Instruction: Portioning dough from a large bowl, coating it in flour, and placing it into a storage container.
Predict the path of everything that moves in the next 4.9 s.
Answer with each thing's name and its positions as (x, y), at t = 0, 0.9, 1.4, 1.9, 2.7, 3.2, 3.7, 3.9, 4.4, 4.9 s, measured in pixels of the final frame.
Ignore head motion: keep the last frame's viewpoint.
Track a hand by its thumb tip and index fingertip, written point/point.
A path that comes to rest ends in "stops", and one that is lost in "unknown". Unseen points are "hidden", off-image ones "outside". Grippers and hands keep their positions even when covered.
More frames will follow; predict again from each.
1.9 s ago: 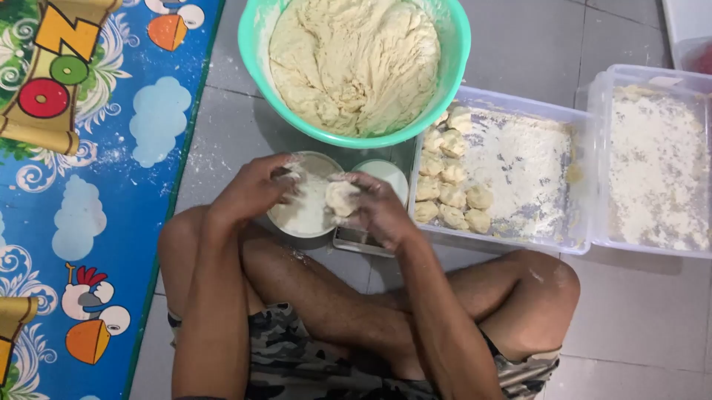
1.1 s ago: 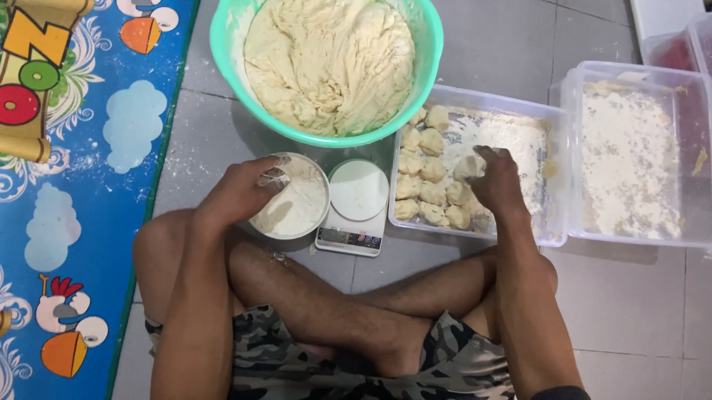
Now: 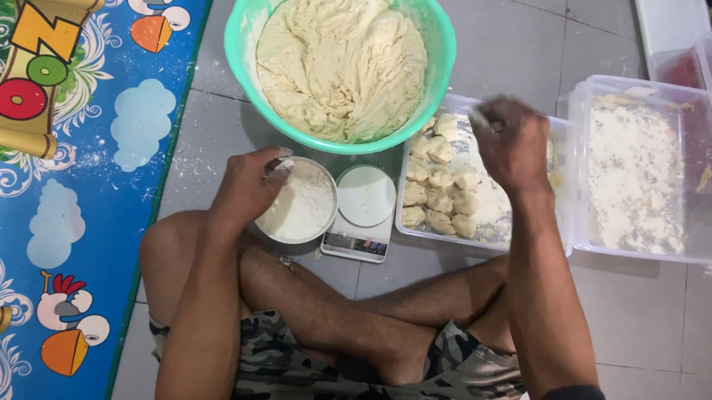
floured dough ball: hidden (362, 89) (399, 65) (377, 57) (376, 62) (374, 65) (372, 69) (361, 101) (393, 190) (361, 188)
left hand: (284, 168)/(290, 158) (285, 165)/(286, 175) (289, 173)/(292, 175) (289, 176)/(291, 178) (293, 180)/(292, 177) (291, 177)/(293, 181) (294, 180)/(294, 183) (295, 184)/(300, 177) stops
right hand: (473, 115)/(473, 111) (358, 102)/(348, 89) (393, 57)/(390, 47) (392, 68)/(376, 27) (372, 91)/(360, 39) (349, 112)/(342, 100) (376, 64)/(364, 40) (401, 82)/(338, 59) (392, 199)/(383, 170) (368, 203)/(366, 178)

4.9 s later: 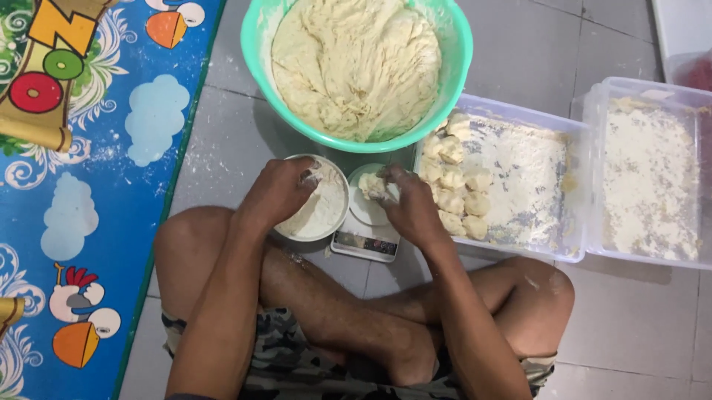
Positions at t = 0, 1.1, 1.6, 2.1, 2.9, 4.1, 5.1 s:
floured dough ball: (374, 186) (388, 186) (387, 194) (387, 194) (394, 185) (297, 208) (301, 185)
left hand: (311, 181)/(315, 177) (311, 175)/(317, 175) (302, 165)/(307, 157) (291, 145)/(298, 132) (266, 131)/(260, 112) (272, 135)/(268, 114) (272, 136)/(271, 120)
right hand: (380, 200)/(379, 176) (405, 170)/(395, 173) (443, 173)/(438, 177) (443, 200)/(440, 199) (397, 185)/(394, 165) (316, 209)/(295, 182) (303, 193)/(288, 168)

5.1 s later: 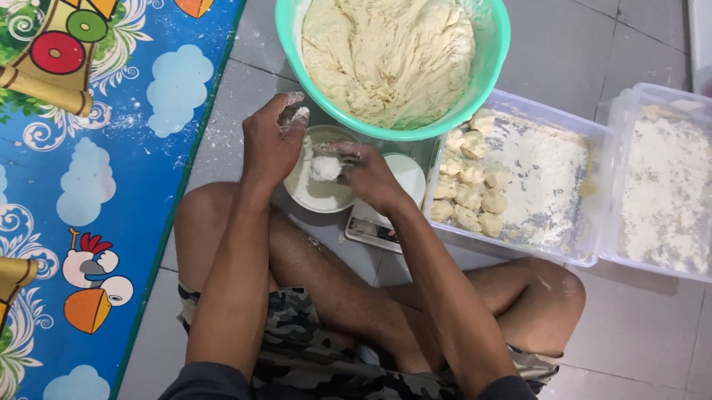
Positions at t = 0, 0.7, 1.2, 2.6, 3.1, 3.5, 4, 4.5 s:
left hand: (302, 115)/(301, 98) (300, 115)/(300, 98) (303, 117)/(303, 103) (302, 119)/(302, 103) (322, 162)/(324, 149) (315, 151)/(317, 162) (341, 171)/(337, 166) (319, 153)/(322, 157)
right hand: (326, 176)/(313, 149) (329, 177)/(325, 169) (322, 180)/(326, 182) (333, 163)/(331, 144) (340, 166)/(332, 144) (346, 164)/(341, 149) (336, 169)/(337, 156) (346, 163)/(338, 156)

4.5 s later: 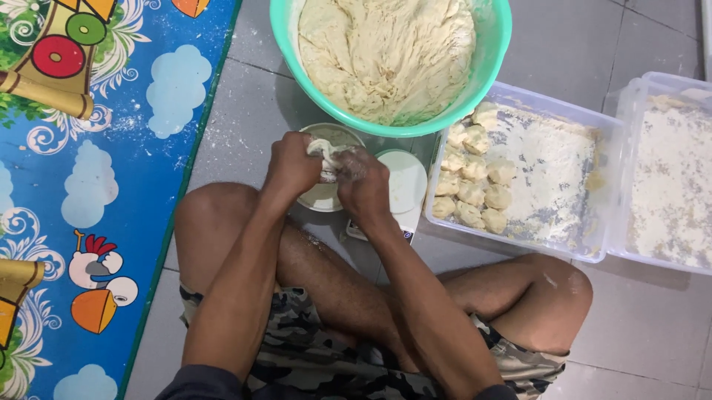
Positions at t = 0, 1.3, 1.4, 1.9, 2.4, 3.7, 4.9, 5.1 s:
floured dough ball: (324, 158) (334, 155) (335, 159) (338, 168) (331, 165) (325, 166) (326, 168) (332, 169)
left hand: (316, 153)/(320, 157) (340, 167)/(347, 153) (341, 169)/(347, 158) (344, 174)/(343, 153) (328, 177)/(326, 154) (320, 168)/(317, 155) (307, 164)/(320, 144) (312, 158)/(322, 163)
right hand: (344, 163)/(335, 156) (343, 164)/(349, 154) (342, 166)/(353, 153) (354, 171)/(348, 154) (340, 170)/(341, 150) (332, 188)/(332, 159) (361, 172)/(371, 151) (355, 174)/(365, 155)

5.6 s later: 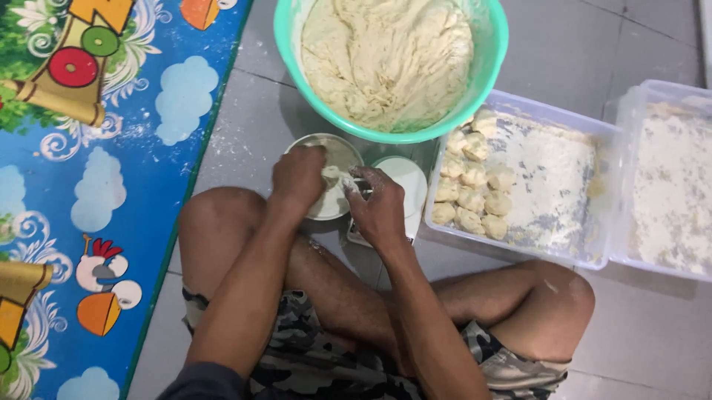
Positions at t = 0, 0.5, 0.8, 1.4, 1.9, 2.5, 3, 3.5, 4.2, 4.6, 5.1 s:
floured dough ball: (332, 174) (318, 176) (321, 170) (328, 164) (322, 164) (334, 170) (328, 178) (325, 175) (339, 164) (347, 182) (342, 195)
left hand: (313, 173)/(319, 163) (305, 174)/(314, 159) (317, 173)/(322, 157) (329, 172)/(336, 163) (324, 151)/(322, 151) (342, 193)/(345, 180) (325, 176)/(334, 175) (318, 186)/(323, 161) (342, 167)/(347, 163) (341, 187)/(360, 165) (327, 180)/(343, 155)
right hand: (351, 181)/(353, 170) (326, 185)/(320, 169) (335, 180)/(328, 158) (323, 180)/(337, 163) (333, 179)/(340, 155) (336, 174)/(355, 141) (342, 176)/(338, 162) (336, 189)/(334, 167) (339, 173)/(355, 146) (349, 190)/(370, 141) (337, 204)/(335, 193)

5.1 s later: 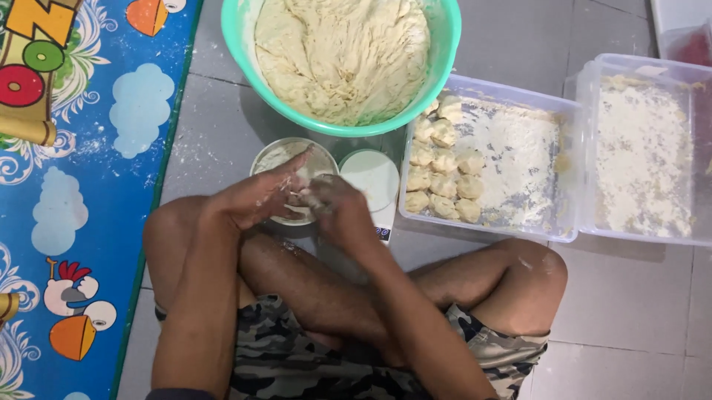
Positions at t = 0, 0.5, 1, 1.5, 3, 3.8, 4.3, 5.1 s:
floured dough ball: (315, 193) (482, 136) (478, 134) (466, 134) stops
sticky dough piece: hidden hidden hidden hidden (405, 2) (387, 70) (375, 72) (412, 18)
left hand: (296, 178)/(311, 153) (271, 136)/(284, 125) (271, 127)/(282, 123) (270, 119)/(282, 124) (292, 117)/(299, 108) (311, 144)/(328, 144) stops
right hand: (310, 203)/(307, 191) (487, 127)/(484, 115) (473, 139)/(472, 130) (480, 62)/(478, 51) (408, 1)/outside (363, 60)/(396, 33) (365, 71)/(376, 77) (417, 10)/outside

